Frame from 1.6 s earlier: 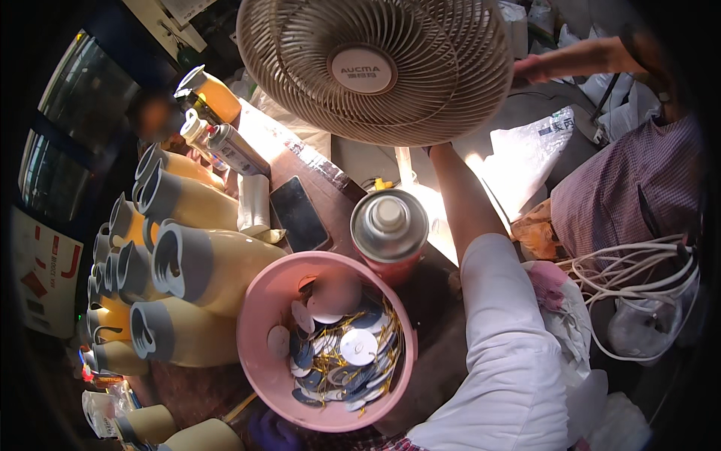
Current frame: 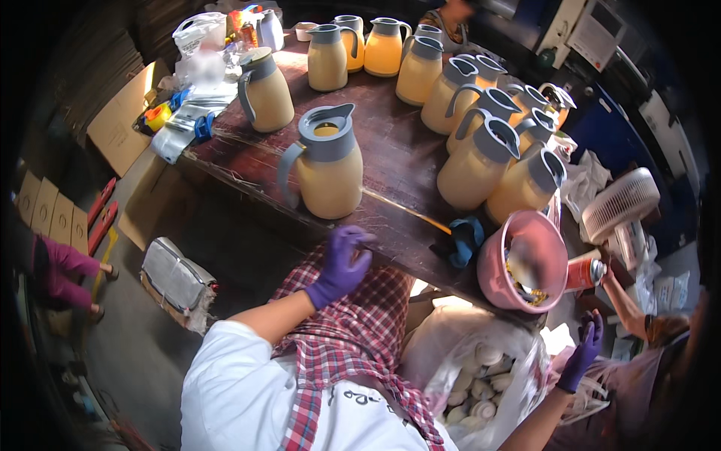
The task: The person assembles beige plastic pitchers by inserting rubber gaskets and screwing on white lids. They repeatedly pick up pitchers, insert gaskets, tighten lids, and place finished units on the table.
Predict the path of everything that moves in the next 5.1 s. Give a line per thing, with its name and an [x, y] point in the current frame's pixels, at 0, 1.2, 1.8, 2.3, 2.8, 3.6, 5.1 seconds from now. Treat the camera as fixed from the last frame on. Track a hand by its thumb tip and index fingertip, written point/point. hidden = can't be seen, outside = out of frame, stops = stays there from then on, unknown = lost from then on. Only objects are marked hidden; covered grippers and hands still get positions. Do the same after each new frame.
beige pitcher with grey handle: [328, 163] [336, 158] [262, 126] [303, 154] [343, 272] [346, 311] [328, 297]
cream pitcher lid: hidden hidden hidden hidden [496, 369] [398, 313] [392, 307]
round blue hang tag with gold string: hidden [324, 169] [251, 122] [277, 186] [317, 271] [356, 283] [351, 293]
left hand: [365, 252]/[370, 239] [302, 183]/[304, 180] [233, 140]/[242, 131] [261, 175]/[268, 159] [295, 247]/[312, 233] [342, 255]/[353, 264] [331, 265]/[332, 255]
right hand: [591, 324]/[596, 312] [458, 337]/[457, 321] [435, 331]/[435, 310] [486, 372]/[498, 366] [487, 363]/[507, 373] [385, 335]/[403, 281] [413, 299]/[407, 265]

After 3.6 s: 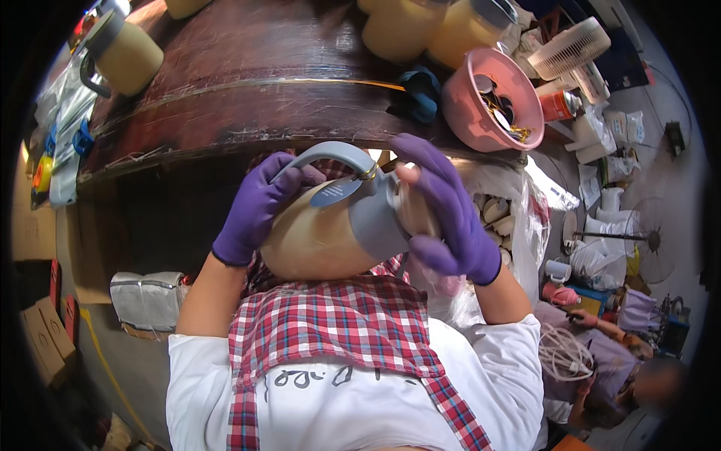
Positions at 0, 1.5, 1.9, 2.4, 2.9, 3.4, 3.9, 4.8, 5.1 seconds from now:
beige pitcher with grey handle: [332, 228] [299, 224] [295, 180] [319, 227] [330, 197] [324, 224] [314, 233] [296, 225] [283, 203]
cream pitcher lid: [412, 207] [381, 204] [401, 173] [416, 178] [436, 185] [415, 205] [389, 216] [341, 182] [339, 157]
round blue hang tag with gold string: [335, 193] [327, 210] [330, 207] [334, 203] [365, 208] [359, 217] [321, 211] [309, 208] [179, 129]
left hand: [297, 167]/[311, 170] [290, 187]/[284, 174] [349, 226]/[339, 206] [281, 166]/[289, 170] [299, 199]/[289, 170] [308, 203]/[293, 174] [289, 195]/[285, 184] [273, 208]/[272, 197] [305, 254]/[295, 227]
right hand: [407, 241]/[401, 165] [414, 181]/[383, 143] [402, 149]/[386, 131] [409, 236]/[364, 194] [411, 179]/[399, 138] [431, 194]/[401, 145] [407, 201]/[375, 157] [347, 165]/[324, 150] [353, 115]/[329, 104]

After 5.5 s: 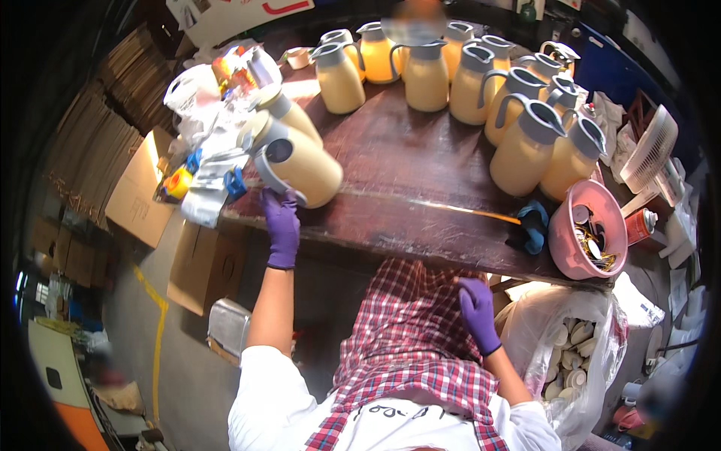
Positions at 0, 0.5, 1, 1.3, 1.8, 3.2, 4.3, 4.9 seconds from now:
beige pitcher with grey handle: [296, 165] [275, 142] stops
beige pitcher with grey handle: [339, 79] [339, 79] [336, 86] [387, 156] [407, 175] [407, 175] [407, 175] [405, 230]
cream pitcher lid: [255, 132] [249, 109] stops
round blue hang tag with gold string: [278, 150] [262, 132] stops
left hand: [291, 191]/[285, 186] [360, 109]/[344, 82] [317, 74]/[310, 70] [343, 138]/[343, 119] [355, 215]/[360, 199] [377, 177]/[390, 174] [325, 185]/[318, 162] [352, 225]/[342, 200]
right hand: [465, 291]/[462, 281] [464, 319]/[463, 310] [467, 307]/[463, 297] [593, 218]/[592, 206] [578, 217]/[587, 216] [434, 144]/[435, 136] [455, 255]/[455, 230] [542, 331]/[556, 318]

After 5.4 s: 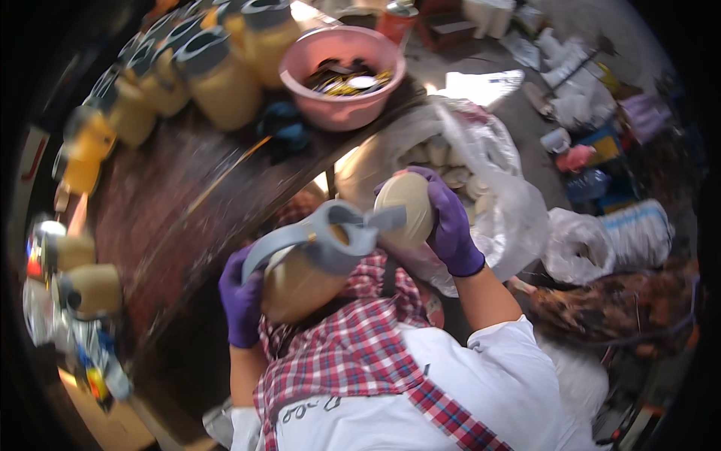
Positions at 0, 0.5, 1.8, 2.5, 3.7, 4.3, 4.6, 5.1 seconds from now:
beige pitcher with grey handle: [313, 264] [303, 284] [273, 316] [96, 238] [84, 219] stops
beige pitcher with grey handle: [126, 113] [126, 113] [126, 113] [126, 113] [137, 186] [145, 223] stops
cream pitcher lid: [404, 210] [336, 256] [288, 278] [69, 215] [54, 213] stops
round blue hang tag with gold string: hidden [280, 262] [259, 312] hidden hidden hidden hidden hidden
round blue hang tag with gold string: hidden hidden hidden hidden hidden [233, 210] [237, 217] [133, 179]
left hand: [258, 270]/[257, 252] [267, 271]/[269, 259] [254, 326]/[244, 309] [106, 261]/[102, 262] [145, 221]/[135, 223] [211, 232]/[221, 210] [195, 275]/[197, 266] [134, 215]/[113, 194]
right hand: [424, 187]/[399, 177] [350, 251]/[316, 239] [311, 255]/[278, 251] [295, 262]/[284, 260] [340, 66]/[345, 59] [243, 201]/[234, 198] [237, 210]/[222, 201] [139, 164]/[133, 164]

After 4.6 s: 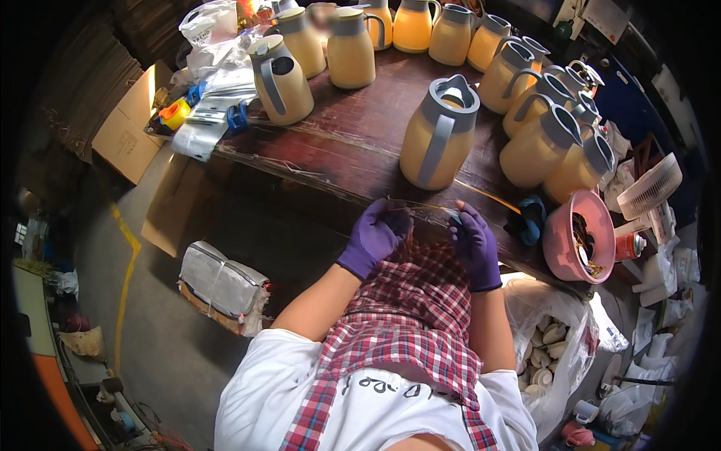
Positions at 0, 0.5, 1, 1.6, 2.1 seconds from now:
round blue hang tag with gold string: [455, 220] [462, 115] [446, 107] [447, 107] [396, 95]
left hand: [380, 199]/[390, 198] [429, 126]/[435, 95] [420, 108]/[436, 89] [401, 103]/[412, 97] [389, 94]/[390, 93]
right hand: [464, 218]/[458, 199] [477, 118]/[473, 111] [443, 113]/[443, 102] [447, 130]/[447, 100] [464, 125]/[460, 100]

